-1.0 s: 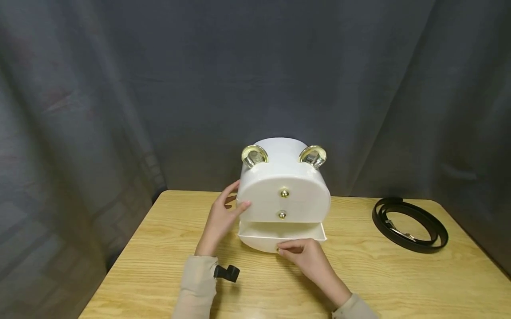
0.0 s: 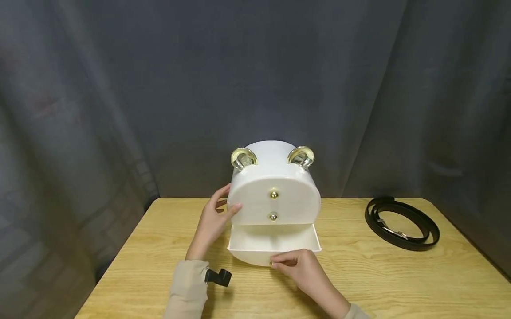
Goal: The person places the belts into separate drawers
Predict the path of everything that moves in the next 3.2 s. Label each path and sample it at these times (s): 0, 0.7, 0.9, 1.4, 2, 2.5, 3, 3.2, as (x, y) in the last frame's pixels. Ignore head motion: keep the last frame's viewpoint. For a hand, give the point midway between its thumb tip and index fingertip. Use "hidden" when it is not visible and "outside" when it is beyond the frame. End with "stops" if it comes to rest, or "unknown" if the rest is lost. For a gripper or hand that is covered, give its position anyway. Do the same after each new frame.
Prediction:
right hand: (272, 268) (273, 269) (273, 269) (273, 269) (275, 274) (276, 277) (300, 268) (317, 253)

